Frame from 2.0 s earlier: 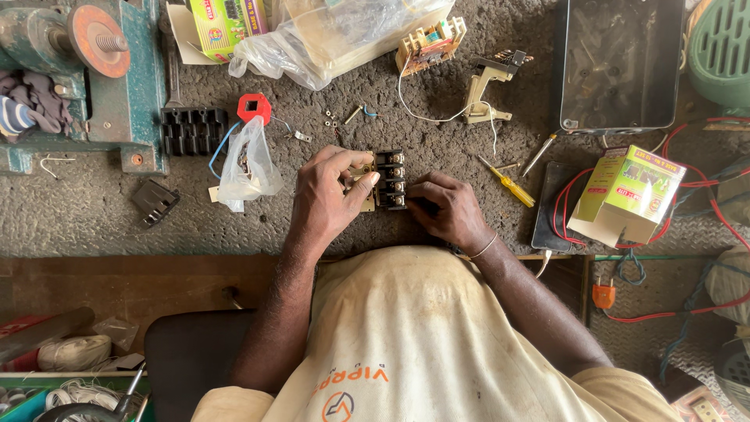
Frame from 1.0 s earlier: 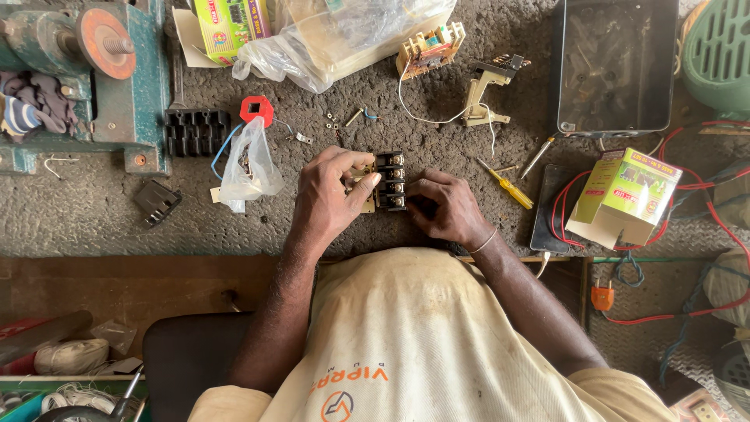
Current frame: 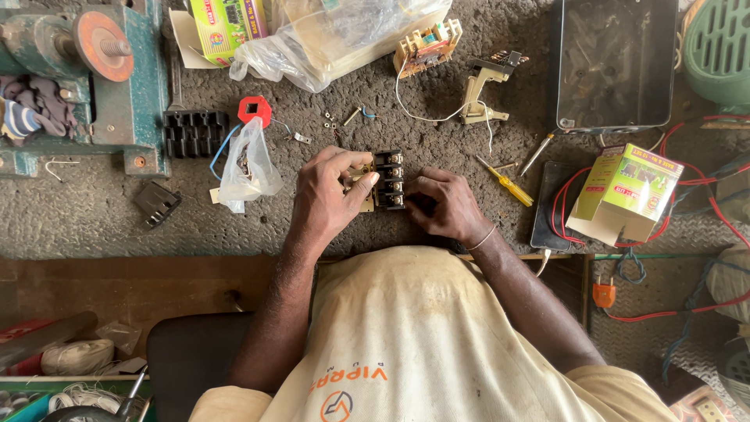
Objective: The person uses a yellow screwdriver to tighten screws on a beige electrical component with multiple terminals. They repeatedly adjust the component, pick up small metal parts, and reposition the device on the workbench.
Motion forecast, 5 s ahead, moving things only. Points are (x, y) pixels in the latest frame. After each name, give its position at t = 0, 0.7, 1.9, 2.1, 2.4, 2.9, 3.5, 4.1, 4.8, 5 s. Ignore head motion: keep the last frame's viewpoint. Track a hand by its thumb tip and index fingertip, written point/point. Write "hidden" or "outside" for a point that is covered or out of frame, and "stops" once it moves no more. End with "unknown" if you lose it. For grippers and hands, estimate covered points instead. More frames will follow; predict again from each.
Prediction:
black terminal block on brass plate: (381, 181) (383, 180) (381, 183) (382, 183) (382, 182) (389, 183) (422, 200) (422, 200) (421, 187) (423, 189)
beige relay with white wire: (427, 47) (427, 47) (427, 47) (427, 47) (427, 47) (427, 47) (427, 47) (424, 51) (413, 81) (413, 121)
left hand: (375, 177)/(368, 160) (376, 178)/(369, 160) (366, 195)/(367, 167) (356, 192)/(367, 166) (353, 191)/(373, 168) (370, 183)/(380, 172) (415, 181)/(408, 186) (335, 37)/(392, 37) (395, 99)/(390, 72) (393, 140)/(390, 112)
right hand: (411, 205)/(411, 194) (410, 207)/(408, 193) (411, 205)/(413, 196) (411, 205)/(414, 197) (412, 204)/(414, 197) (426, 195)/(421, 180) (463, 182)/(461, 164) (446, 183)/(445, 161) stops

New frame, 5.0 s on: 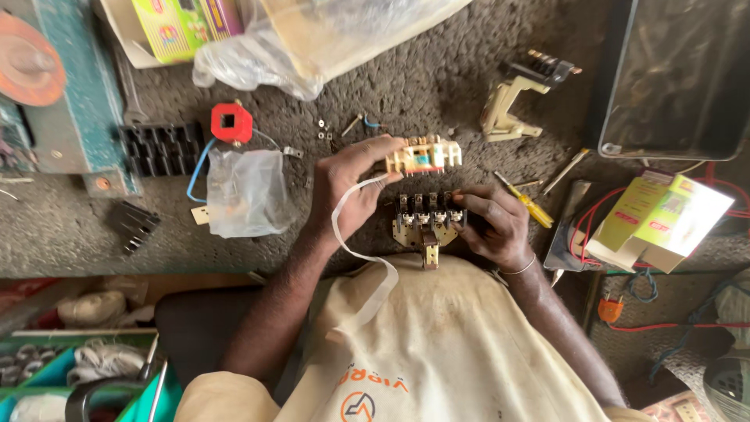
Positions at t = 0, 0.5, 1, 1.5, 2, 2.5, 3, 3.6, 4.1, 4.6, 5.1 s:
black terminal block on brass plate: (429, 224) (426, 231) (427, 236) (427, 241) (428, 242) (426, 237) (428, 231) (430, 244) (430, 245) (426, 240) (428, 239)
beige relay with white wire: (423, 158) (425, 178) (428, 192) (428, 199) (428, 198) (431, 195) (433, 188) (437, 203) stops
long yellow screwdriver with green handle: hidden hidden hidden hidden hidden hidden hidden hidden outside (732, 194) (617, 347)
black rectangular tray: (677, 75) (677, 75) (677, 75) (677, 75) (677, 75) (677, 75) (687, 63) (631, 104) stops
left hand: (396, 174)/(394, 143) (401, 202)/(406, 172) (400, 209)/(405, 180) (399, 252)/(405, 178) (407, 242)/(412, 184) (415, 233)/(417, 176) (420, 237)/(417, 173) (412, 240)/(423, 186) (426, 251)/(418, 183) (416, 236)/(418, 181) (423, 240)/(419, 180)
right hand: (451, 218)/(459, 195) (448, 219)/(455, 197) (450, 222)/(460, 200) (442, 250)/(471, 178) (447, 232)/(453, 180) (504, 229)/(525, 190) (598, 151)/(619, 133) (715, 49)/(733, 37) outside unknown

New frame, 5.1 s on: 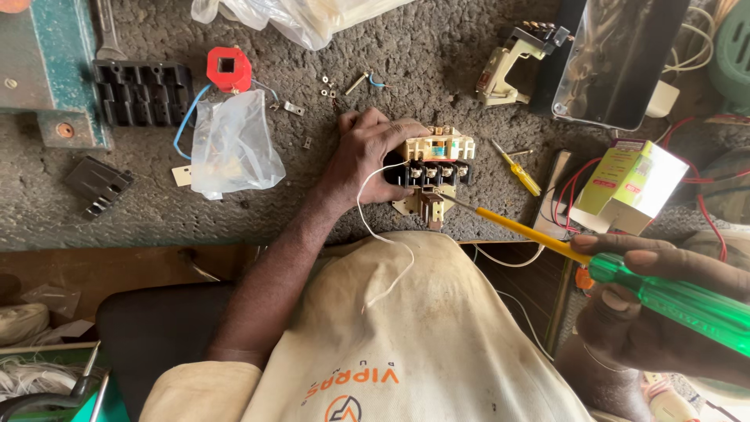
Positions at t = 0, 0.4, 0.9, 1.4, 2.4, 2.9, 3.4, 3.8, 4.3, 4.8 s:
long yellow screwdriver with green handle: (609, 270) (576, 258) (565, 254) (602, 262) (604, 221) (579, 246) (589, 238) (580, 235) (578, 232) (595, 219)
right hand: (642, 258)/(586, 253) (600, 247)/(548, 240) (631, 238)/(562, 222) (633, 255)/(582, 248) (631, 211)/(589, 208) (602, 232)/(559, 221) (611, 227)/(569, 218) (598, 218)/(557, 211) (589, 217)/(552, 211) (616, 215)/(582, 211)

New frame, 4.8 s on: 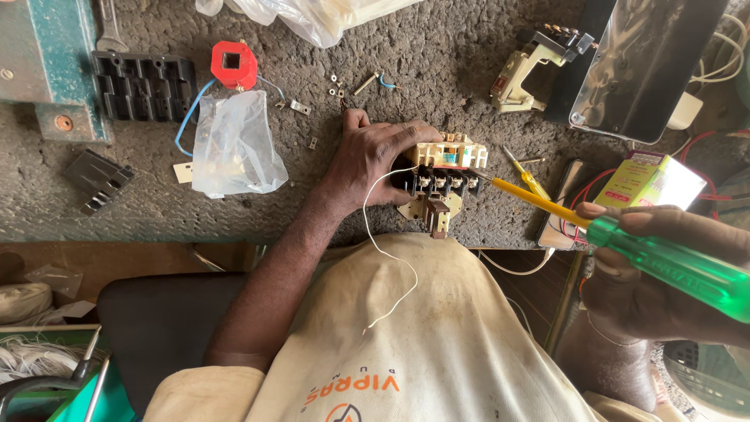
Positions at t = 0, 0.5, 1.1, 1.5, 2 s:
right hand: (631, 231)/(596, 224) (644, 230)/(607, 228) (640, 223)/(602, 222) (635, 238)/(602, 230) (613, 216)/(582, 222)

